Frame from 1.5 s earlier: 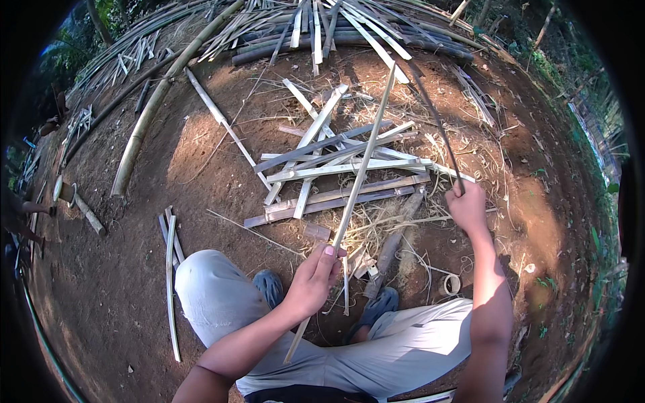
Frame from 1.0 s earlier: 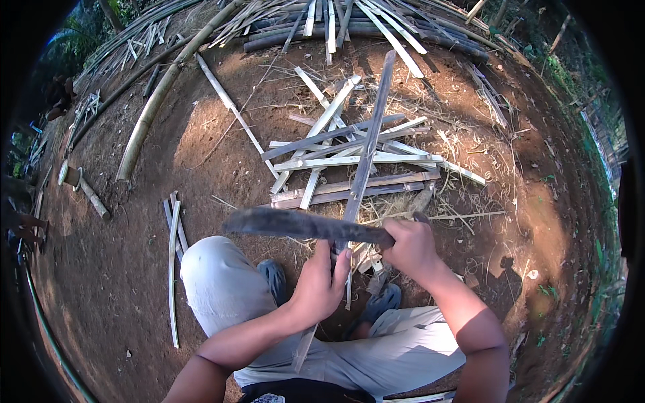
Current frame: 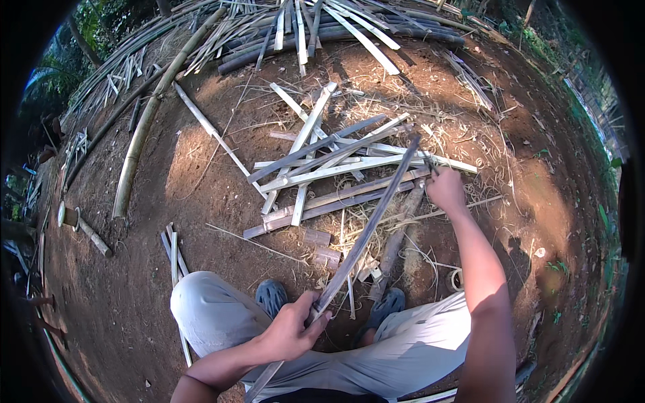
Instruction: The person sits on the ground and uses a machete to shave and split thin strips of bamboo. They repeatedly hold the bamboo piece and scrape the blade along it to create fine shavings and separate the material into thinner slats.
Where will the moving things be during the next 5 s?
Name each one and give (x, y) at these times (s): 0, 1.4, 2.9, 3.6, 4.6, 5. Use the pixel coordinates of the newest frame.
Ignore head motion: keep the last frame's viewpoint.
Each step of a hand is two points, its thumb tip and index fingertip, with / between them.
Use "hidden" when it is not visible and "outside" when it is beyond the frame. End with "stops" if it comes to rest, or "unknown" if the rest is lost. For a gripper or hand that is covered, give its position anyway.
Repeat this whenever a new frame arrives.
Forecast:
machete: (429, 164) (398, 148) (417, 245) (421, 213) (379, 258) (334, 257)
narrow bamboo slat: (353, 257) (146, 320) (182, 292) stops
wide bamboo slat: (328, 209) (328, 209) (328, 209) (310, 227) (272, 253) (264, 219)
left hand: (327, 315)/(317, 306) (204, 332)/(202, 338) (266, 238)/(254, 224) (231, 253)/(224, 262) (181, 244)/(147, 208) (188, 208)/(171, 150)
right hand: (432, 179)/(431, 176) (431, 175)/(435, 172) (465, 277)/(470, 270) (460, 259)/(468, 261) (405, 297)/(407, 294) (336, 284)/(333, 288)

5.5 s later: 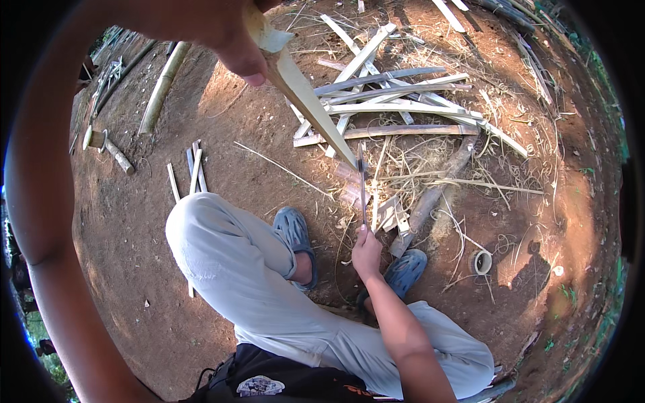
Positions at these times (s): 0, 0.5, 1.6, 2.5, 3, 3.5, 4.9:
machete: (363, 196) (400, 132) (362, 186) (368, 183) (366, 186) (371, 210) (367, 229)
wide bamboo slat: (312, 109) (316, 101) (317, 104) (295, 107) (301, 114) (308, 130) (284, 145)
left hand: (262, 68)/(195, 37) (263, 50)/(202, 12) (265, 60)/(195, 26) (235, 76)/(178, 51) (230, 89)/(177, 66) (232, 119)/(170, 99) (213, 147)/(149, 144)
right hand: (363, 228)/(359, 234) (382, 206)/(365, 207) (364, 217)/(361, 227) (359, 223)/(355, 231) (361, 222)/(359, 231) (361, 228)/(362, 242) (302, 232)/(309, 239)

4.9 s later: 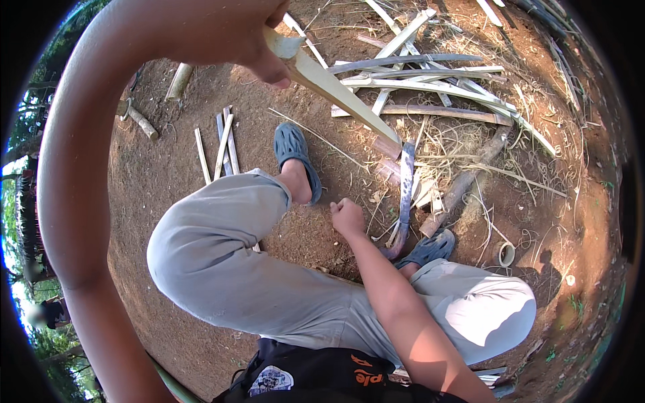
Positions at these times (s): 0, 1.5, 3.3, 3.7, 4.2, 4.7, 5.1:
machete: (405, 199) (405, 199) (403, 178) (397, 159) (405, 167) (398, 163) (386, 165)
wide bamboo slat: (343, 98) (407, 112) (287, 41) (307, 38) (325, 44) hidden hidden
left hand: (286, 75)/(214, 59) (364, 170)/(365, 82) unknown
right hand: (333, 204)/(339, 211) (423, 80)/(399, 89) (396, 214)/(399, 217) (388, 206)/(391, 207) (388, 208)/(388, 208) (388, 207)/(387, 217) (381, 206)/(382, 217)

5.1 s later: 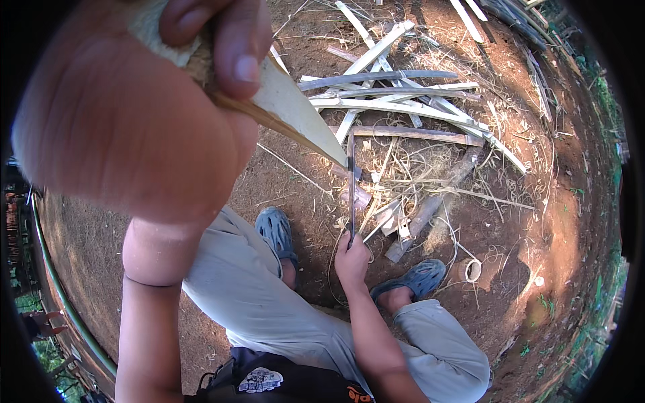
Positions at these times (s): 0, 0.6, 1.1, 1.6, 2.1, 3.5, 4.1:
machete: (352, 196) (382, 188) (371, 173) (361, 196) (350, 189) (363, 198) (350, 188)
wide bamboo slat: hidden hidden hidden (315, 100) (290, 105) (350, 110) (343, 128)
right hand: (346, 234)/(347, 244) (349, 232)/(349, 235) (362, 227)/(356, 236) (355, 228)/(354, 241) (345, 229)/(345, 239) (352, 226)/(352, 235) (340, 226)/(339, 236)

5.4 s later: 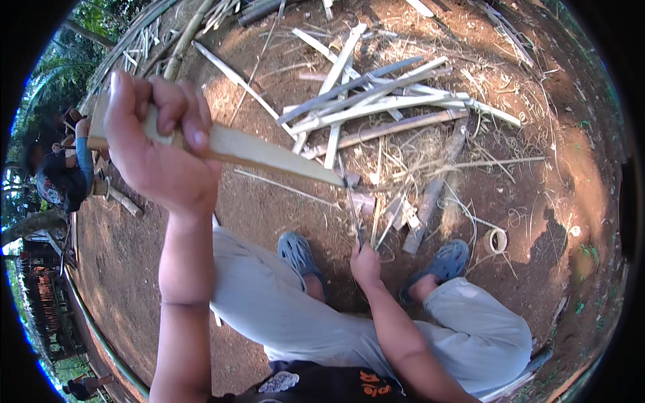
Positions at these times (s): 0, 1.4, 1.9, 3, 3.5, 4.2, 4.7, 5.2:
machete: (353, 210) (357, 209) (359, 190) (351, 209) (358, 210) (378, 165) (363, 179) (384, 185)
wide bamboo slat: (257, 153) (246, 145) (249, 141) (211, 137) (211, 146) (205, 156) (237, 149) (340, 129)
left hand: (111, 83)/(148, 116) (107, 91)/(147, 118) (132, 93)/(161, 106) (124, 69)/(146, 94) (108, 71)/(144, 89) (83, 115)/(95, 127) (121, 75)/(143, 75) (335, 202)/(316, 208)
right hand: (358, 244)/(361, 252) (359, 237)/(363, 248) (361, 232)/(363, 238) (362, 237)/(368, 247) (369, 240)/(372, 253) (356, 219)/(368, 217) (340, 235)/(354, 238) (356, 209)/(368, 207)

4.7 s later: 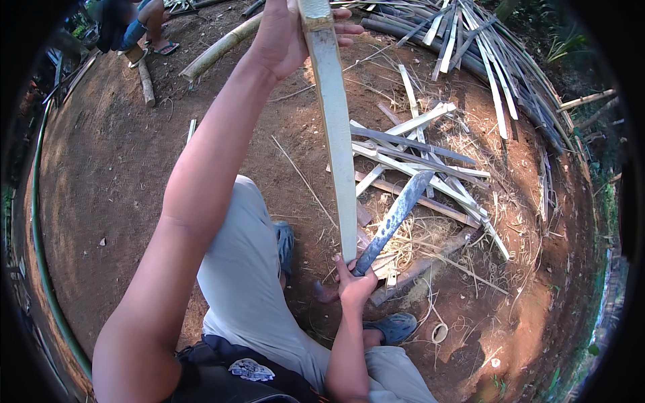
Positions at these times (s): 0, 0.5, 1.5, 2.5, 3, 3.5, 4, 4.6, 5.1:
machete: (388, 227) (413, 245) (382, 274) (423, 223) (387, 205) (354, 157) (383, 164) (389, 184) (387, 184)
wide bamboo slat: (338, 136) (411, 183) (411, 228) (448, 165) (424, 169) (424, 188) (427, 163) (435, 184) (441, 203)
left hand: outside/(327, 2) (376, 235)/(348, 226) (377, 286)/(407, 273) (477, 82)/(466, 83) outside/(408, 47) (366, 67)/(415, 25) (408, 47)/(415, 60) (441, 69)/(431, 76) (442, 78)/(439, 84)
right hand: (339, 257)/(348, 267) (381, 249)/(389, 254) (404, 256)/(402, 253) (368, 275)/(374, 280) (348, 285)/(348, 291) (336, 295)/(338, 290) (351, 289)/(352, 288) (371, 290)/(361, 300) (363, 288)/(363, 294)

